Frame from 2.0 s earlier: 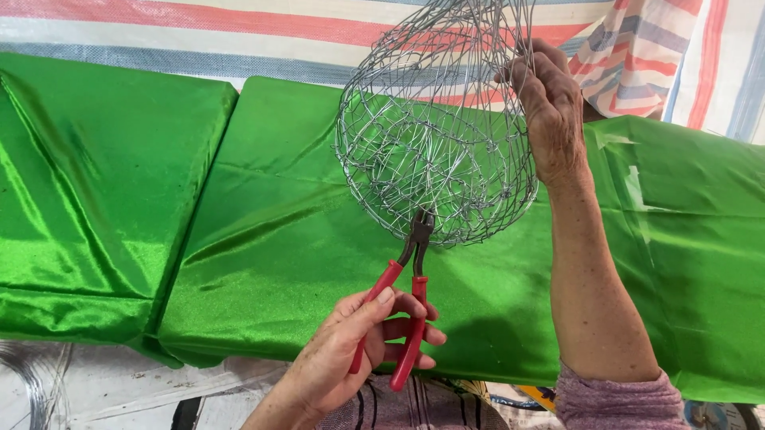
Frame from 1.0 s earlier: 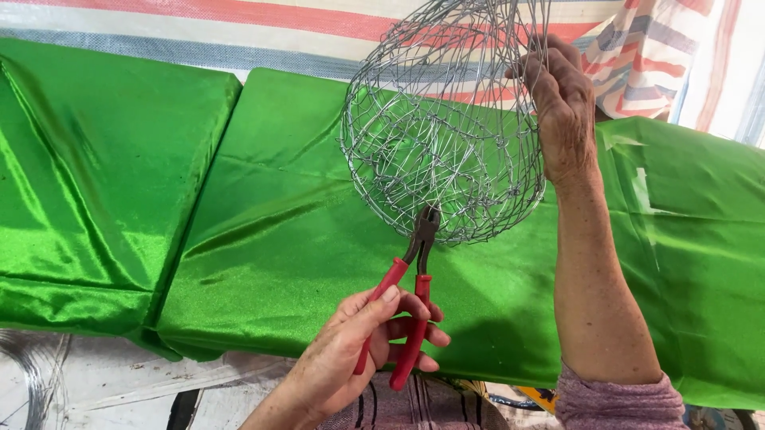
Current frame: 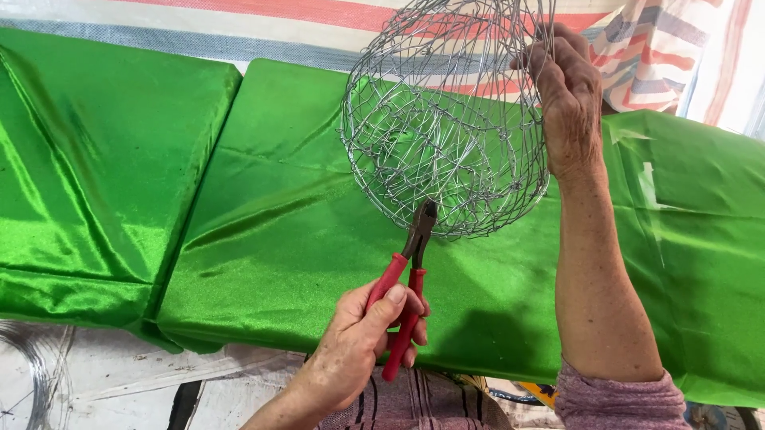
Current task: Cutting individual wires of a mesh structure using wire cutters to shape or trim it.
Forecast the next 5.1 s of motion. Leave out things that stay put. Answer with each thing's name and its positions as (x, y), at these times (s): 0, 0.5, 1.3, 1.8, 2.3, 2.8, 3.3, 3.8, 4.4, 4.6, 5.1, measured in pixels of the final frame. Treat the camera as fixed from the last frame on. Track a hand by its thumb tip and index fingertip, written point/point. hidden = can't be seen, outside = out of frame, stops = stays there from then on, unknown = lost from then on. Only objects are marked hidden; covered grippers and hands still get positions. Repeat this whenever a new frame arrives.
red-handled wire cutters: (406, 268) (412, 270) (353, 273) (276, 159) (320, 48) (324, 73) (339, 127) (337, 270) (368, 275) (372, 271) (375, 268)
vase-shaped wire mesh structure: (447, 116) (447, 117) (442, 117) (446, 113) (446, 113) (471, 109) (467, 120) (454, 121) (448, 120) (443, 120) (439, 123)
left hand: (401, 289)/(420, 312) (404, 296)/(428, 315) (337, 284)/(353, 320) (285, 177)/(300, 189) (337, 69)/(345, 75) (345, 114)/(353, 113) (365, 164)/(368, 153) (333, 298)/(352, 311) (360, 296)/(381, 316) (363, 285)/(384, 312) (366, 283)/(388, 311)
right hand: (540, 52)/(513, 63) (538, 51)/(514, 62) (538, 47)/(519, 57) (588, 85)/(602, 66) (584, 151)/(554, 136) (626, 86)/(570, 79) (588, 82)/(541, 81) (571, 132)/(590, 84) (507, 141)/(537, 89) (506, 142)/(537, 91) (509, 148)/(536, 97)

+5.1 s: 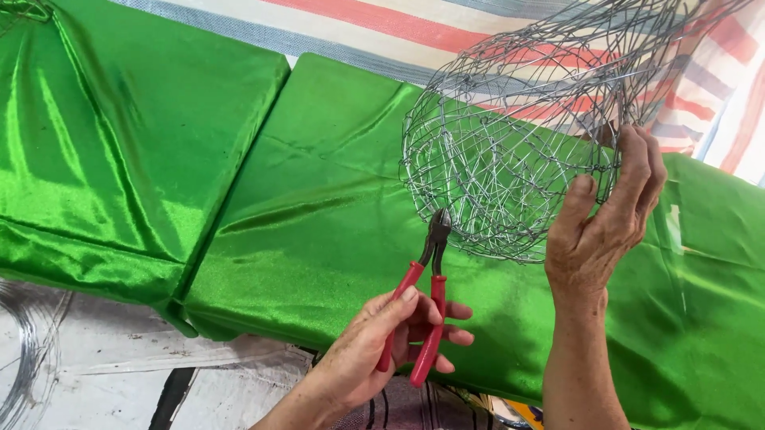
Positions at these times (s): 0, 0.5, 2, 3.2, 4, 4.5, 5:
red-handled wire cutters: (426, 277) (433, 277) (433, 270) (437, 279) (439, 269) stops
left hand: (415, 291)/(436, 322) (418, 291)/(449, 319) (435, 291)/(450, 317) (420, 289)/(454, 317) (423, 280)/(459, 310) (419, 279)/(454, 310) (425, 283)/(454, 313)

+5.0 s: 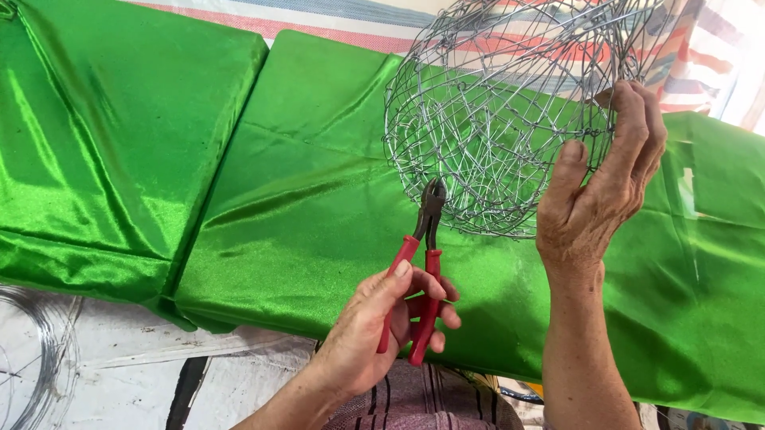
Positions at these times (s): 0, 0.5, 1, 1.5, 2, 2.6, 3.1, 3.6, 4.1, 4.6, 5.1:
red-handled wire cutters: (421, 253) (421, 253) (406, 268) (316, 91) (368, 52) (392, 75) (416, 160) (360, 209) (418, 288) (404, 283) (430, 259)
vase-shaped wire mesh structure: (502, 111) (503, 111) (505, 109) (511, 108) (511, 104) (544, 87) (515, 106) (540, 103) (516, 106) (507, 107) (514, 101)
left hand: (408, 267)/(439, 297) (421, 274)/(443, 298) (398, 291)/(422, 320) (342, 127)/(353, 113) (390, 92)/(396, 87) (416, 127)/(423, 109) (443, 203)/(442, 174) (376, 247)/(393, 248) (406, 306)/(427, 337) (395, 300)/(416, 336) (416, 273)/(437, 314)
right hand: (583, 139)/(619, 89) (586, 141)/(621, 91) (587, 136)/(621, 85) (686, 164)/(717, 123) (645, 177)/(628, 147) (733, 113)/(668, 75) (676, 82)/(602, 68) (759, 147)/outside (595, 130)/(655, 71) (599, 127)/(660, 67) (597, 126)/(667, 68)

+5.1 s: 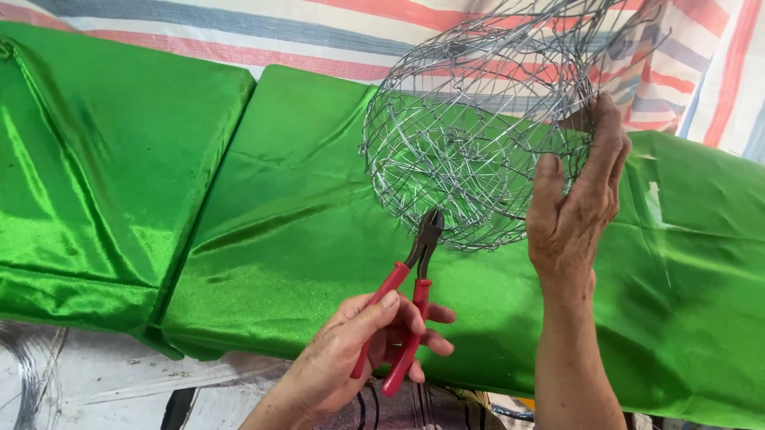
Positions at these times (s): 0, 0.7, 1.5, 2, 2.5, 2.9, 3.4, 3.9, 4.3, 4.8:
red-handled wire cutters: (411, 281) (428, 273) (432, 278) (438, 276) (441, 273) (438, 275) (433, 277) (431, 274) (438, 281) (437, 303)
left hand: (398, 295)/(419, 333) (409, 283)/(437, 323) (429, 300)/(443, 332) (426, 296)/(435, 337) (437, 294)/(440, 337) (429, 293)/(436, 338) (431, 300)/(445, 327) (433, 303)/(437, 328) (420, 291)/(431, 332) (436, 329)/(465, 342)

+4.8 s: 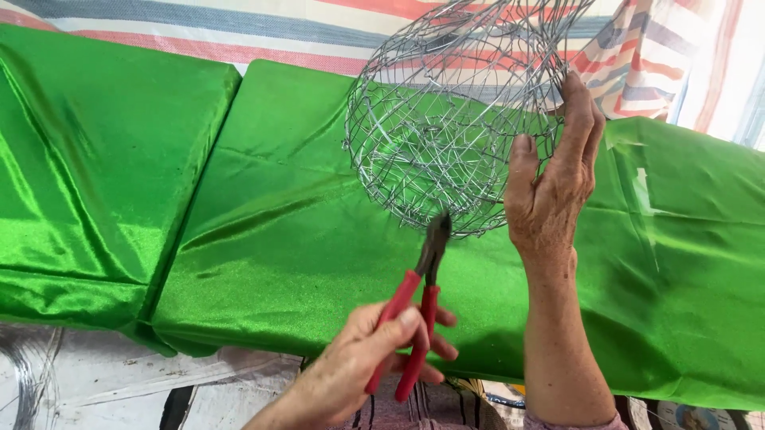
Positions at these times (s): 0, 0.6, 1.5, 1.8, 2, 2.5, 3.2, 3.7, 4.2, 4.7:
red-handled wire cutters: (420, 288) (346, 264) (375, 265) (380, 274) (396, 270) (396, 273) (376, 249) (370, 247) (377, 243) (368, 241)
left hand: (418, 313)/(449, 325) (339, 282)/(354, 319) (374, 300)/(398, 266) (372, 335)/(397, 279) (368, 349)/(395, 282) (406, 98)/(392, 73) (399, 97)/(389, 104) (405, 96)/(386, 107) (406, 96)/(385, 110) (404, 88)/(385, 105)
right hand: (530, 135)/(572, 81) (524, 155)/(576, 103) (385, 296)/(365, 278) (394, 313)/(368, 279) (408, 288)/(383, 272) (403, 313)/(382, 271) (394, 277)/(373, 246) (382, 276)/(371, 249) (389, 265)/(377, 252) (377, 274)/(368, 249)

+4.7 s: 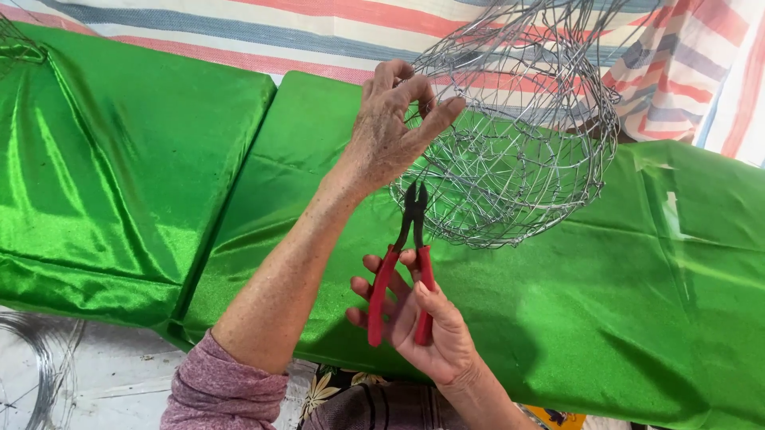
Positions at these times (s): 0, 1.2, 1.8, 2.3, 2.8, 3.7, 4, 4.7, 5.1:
red-handled wire cutters: (408, 254) (413, 255) (417, 257) (414, 260) (424, 251) (446, 327) (581, 299) (599, 203) (651, 154)
vase-shaped wire mesh structure: (507, 136) (505, 137) (508, 135) (505, 134) (508, 134) (514, 137) (531, 144) (507, 135) (521, 110)
left hand: (455, 108)/(431, 122) (453, 107)/(426, 122) (456, 107)/(426, 125) (458, 109)/(427, 127) (459, 108)/(430, 126) (463, 116)/(444, 115) (480, 141)/(455, 93) (416, 54)/(434, 96) (394, 44)/(403, 67)
right hand: (417, 288)/(405, 262) (418, 276)/(412, 268) (407, 277)/(387, 259) (406, 282)/(381, 260) (427, 288)/(406, 269) (441, 359)/(434, 330) (559, 320)/(551, 300) (577, 202)/(582, 199) (614, 160)/(627, 152)

